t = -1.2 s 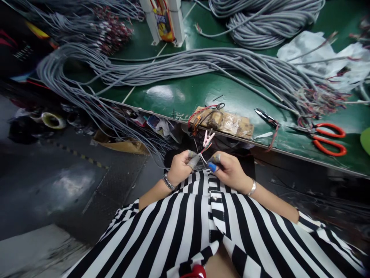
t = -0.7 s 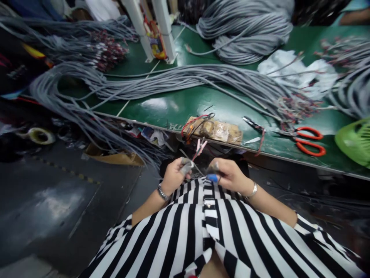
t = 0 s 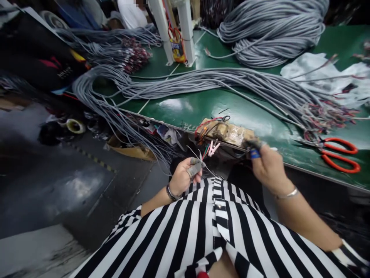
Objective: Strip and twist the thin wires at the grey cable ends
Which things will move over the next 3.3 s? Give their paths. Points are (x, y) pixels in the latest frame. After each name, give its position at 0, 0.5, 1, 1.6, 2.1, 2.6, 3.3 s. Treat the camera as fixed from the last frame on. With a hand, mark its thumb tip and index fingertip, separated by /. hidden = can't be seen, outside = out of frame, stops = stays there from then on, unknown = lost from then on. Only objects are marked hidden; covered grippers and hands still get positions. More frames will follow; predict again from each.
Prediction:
grey cable with thin exposed wires: (201, 162) (206, 166) (204, 167) (208, 168) (208, 176) (203, 166) (203, 165)
small wire cutters: (250, 147) (217, 165) (216, 168) (219, 163) (217, 166) (215, 165) (214, 168)
left hand: (201, 165)/(200, 167) (207, 169)/(204, 171) (206, 170)/(203, 172) (212, 176)/(207, 172) (209, 178)/(205, 179) (202, 166)/(200, 169) (204, 166)/(201, 171)
right hand: (253, 151)/(249, 145) (224, 168)/(223, 168) (220, 169)/(220, 169) (211, 168)/(212, 166) (210, 171)/(213, 171) (219, 169)/(217, 163) (218, 172)/(216, 166)

